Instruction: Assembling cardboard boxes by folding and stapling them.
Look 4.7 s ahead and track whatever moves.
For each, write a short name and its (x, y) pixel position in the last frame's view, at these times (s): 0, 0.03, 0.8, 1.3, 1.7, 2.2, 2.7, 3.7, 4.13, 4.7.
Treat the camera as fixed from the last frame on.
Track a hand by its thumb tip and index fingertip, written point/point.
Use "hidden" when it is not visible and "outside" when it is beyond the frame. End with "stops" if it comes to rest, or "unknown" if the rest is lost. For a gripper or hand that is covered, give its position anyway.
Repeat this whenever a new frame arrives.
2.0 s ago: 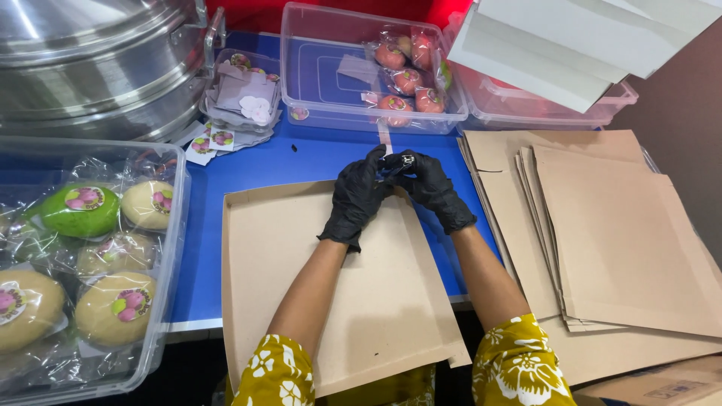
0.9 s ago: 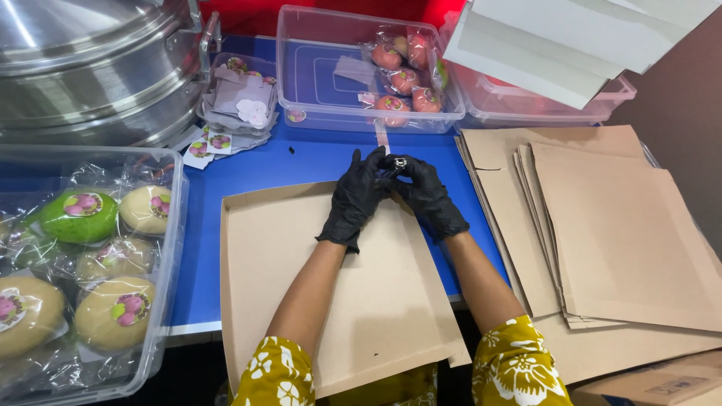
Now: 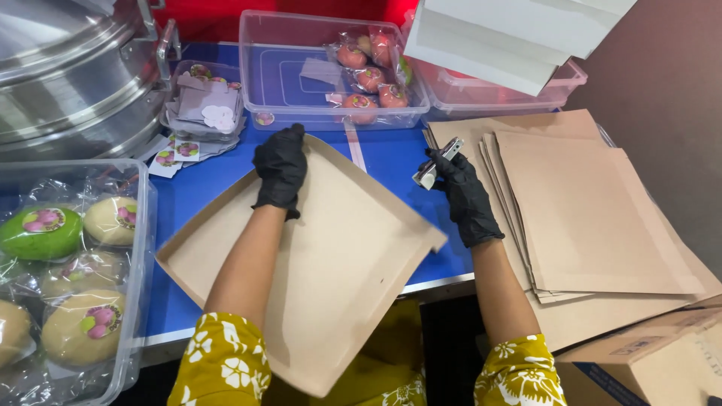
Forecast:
shallow brown cardboard tray: (305, 262) (306, 260) (343, 275) (345, 275) (334, 274) (332, 280) (324, 293) (341, 280) (354, 281) (386, 256)
small metal stapler: (438, 164) (439, 163) (407, 178) (408, 175) (397, 178) (394, 177) (368, 191) (370, 162) (301, 180) (303, 170)
left hand: (302, 140)/(300, 132) (298, 135)/(294, 132) (348, 159)/(337, 152) (390, 212)/(385, 204) (312, 150)/(313, 138) (337, 148)/(331, 141) (333, 165)/(327, 164) (328, 158)/(322, 144) (295, 175)/(293, 174) (289, 177)/(296, 164)
right hand: (432, 155)/(429, 151) (433, 155)/(430, 151) (391, 200)/(399, 193) (390, 196)/(399, 189) (383, 200)/(389, 192) (372, 200)/(379, 192) (364, 202)/(374, 199) (359, 176)/(367, 172) (298, 196)/(308, 177) (298, 180)/(309, 174)

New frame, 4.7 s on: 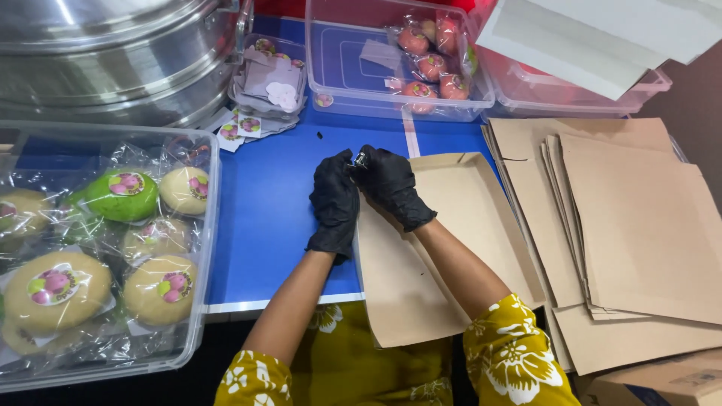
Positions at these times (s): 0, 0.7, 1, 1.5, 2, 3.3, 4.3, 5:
shallow brown cardboard tray: (434, 257) (426, 266) (429, 268) (433, 272) (435, 270) (435, 270) (431, 267) (440, 264)
small metal stapler: (359, 161) (402, 166) (396, 151) (378, 183) (394, 160) (373, 151) (369, 153) (391, 140)
left hand: (343, 167)/(351, 154) (345, 167)/(348, 158) (346, 168)/(348, 159) (354, 175)/(349, 167) (348, 174)/(349, 170) (358, 177)/(352, 152) (363, 173)/(361, 146) (345, 153)/(345, 149)
right hand: (353, 170)/(365, 166) (404, 137)/(397, 133) (403, 141)/(394, 141) (372, 174)/(368, 179) (379, 173)/(383, 150) (357, 168)/(360, 151) (355, 166)/(358, 155) (375, 149)/(383, 132)

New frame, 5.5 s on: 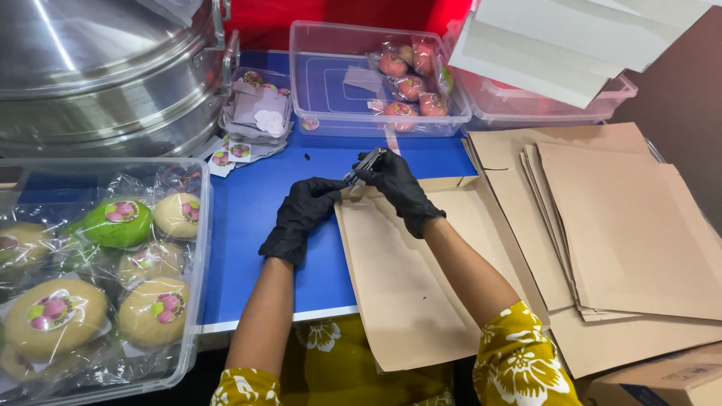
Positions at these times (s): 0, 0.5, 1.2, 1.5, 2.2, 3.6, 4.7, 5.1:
small metal stapler: (364, 167) (367, 169) (366, 166) (357, 175) (351, 148) (361, 188) (380, 178) (366, 185)
right hand: (354, 172)/(361, 157) (356, 177)/(363, 156) (353, 188)/(353, 174) (350, 192)/(351, 182) (346, 163)/(344, 145) (356, 199)/(360, 184) (366, 190)/(372, 169) (353, 198)/(353, 182)

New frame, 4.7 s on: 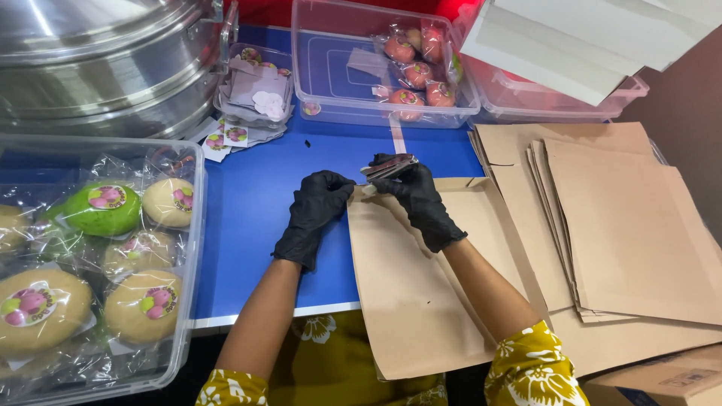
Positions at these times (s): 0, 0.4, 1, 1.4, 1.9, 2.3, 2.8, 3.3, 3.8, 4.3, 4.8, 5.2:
shallow brown cardboard tray: (438, 282) (436, 281) (436, 280) (434, 279) (434, 279) (435, 279) (433, 279) (436, 281) (435, 280) (418, 264) (396, 244) (379, 127)
small metal stapler: (387, 169) (372, 176) (373, 167) (375, 163) (374, 166) (373, 165) (372, 166) (380, 166) (478, 147) (510, 214) (473, 236) (510, 138)
left hand: (350, 185)/(349, 180) (352, 184)/(350, 181) (359, 195)/(355, 182) (360, 195)/(353, 176) (359, 191)/(357, 158) (364, 186)/(361, 156) (362, 186)/(361, 164) (360, 184)/(351, 155) (359, 211)/(344, 169) (327, 217)/(312, 176) (333, 198)/(302, 160) (310, 91)/(280, 40)
right hand: (372, 181)/(379, 159) (358, 189)/(359, 172) (355, 180)/(361, 172) (356, 176)/(362, 166) (356, 180)/(361, 166) (356, 180)/(361, 167) (358, 177)/(361, 170) (358, 182)/(362, 171) (455, 162)/(461, 158) (496, 232)/(511, 219) (477, 252)/(478, 237) (491, 158)/(494, 157)

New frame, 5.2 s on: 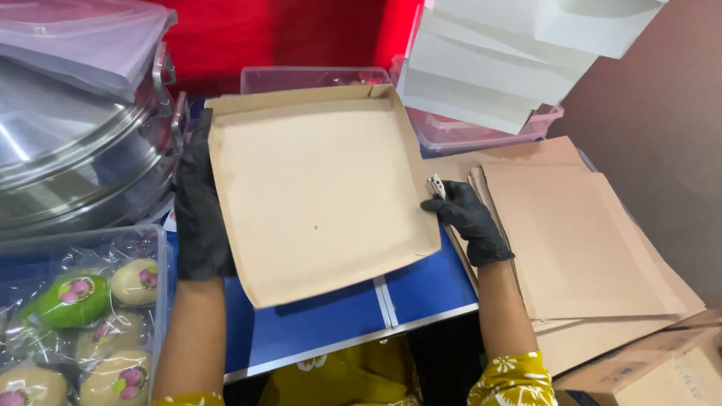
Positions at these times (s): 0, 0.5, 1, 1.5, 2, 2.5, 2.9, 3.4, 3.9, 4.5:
shallow brown cardboard tray: (322, 194) (301, 97) (300, 116) stops
small metal stapler: (437, 187) (395, 124) (393, 177) (490, 202) (484, 205) (494, 200) (510, 194) (494, 215) (492, 212) (496, 206)
large slotted cardboard box blank: (496, 160) (496, 160) (496, 160) (496, 160) (483, 233) (504, 235) (511, 224) (497, 243) (529, 229) (524, 249)
left hand: (254, 176)/(223, 138) (224, 122)/(223, 104) (321, 186)/(318, 160) (369, 220)/(383, 196) (447, 219)/(441, 217) (472, 211)/(468, 219) (467, 221)/(458, 235) (423, 222)/(416, 236) (459, 224)/(445, 235) (444, 221)/(436, 214)
right hand: (423, 206)/(427, 204) (380, 130)/(388, 139) (384, 168)/(390, 166) (473, 213)/(496, 203) (477, 211)/(491, 195) (493, 206)/(498, 196) (507, 203)/(511, 191) (494, 224)/(502, 206) (493, 220)/(502, 204) (496, 215)/(499, 205)

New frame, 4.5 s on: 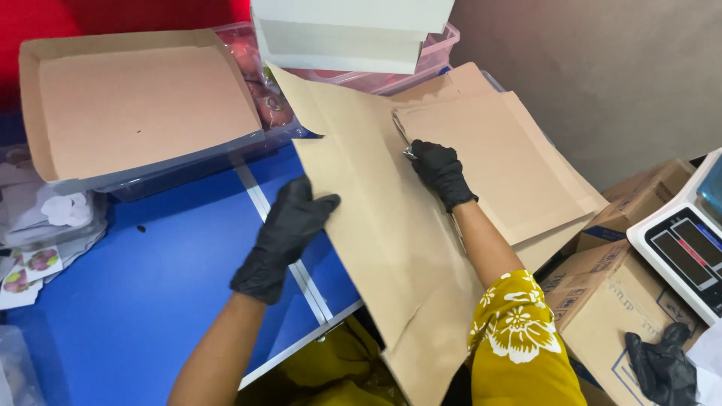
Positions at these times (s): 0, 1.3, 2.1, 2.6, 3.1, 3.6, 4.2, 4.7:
small metal stapler: (410, 152) (329, 191) (320, 201) (315, 200) (222, 203) (87, 229) (132, 208) (130, 254)
large slotted cardboard box blank: (406, 226) (283, 320) (251, 327) (235, 321) (228, 350) (184, 381) (209, 394) outside
left hand: (345, 194)/(338, 186) (216, 280)/(160, 258) (220, 285)/(174, 248) (172, 284)/(136, 248) (100, 298)/(80, 262) (70, 322)/(60, 284) (96, 342)/(96, 299) (101, 315)/(105, 292)
right hand: (412, 162)/(413, 150) (332, 202)/(331, 187) (320, 202)/(322, 194) (317, 205)/(317, 193) (228, 216)/(220, 203) (92, 249)/(65, 226) (130, 222)/(125, 214) (132, 260)/(113, 258)

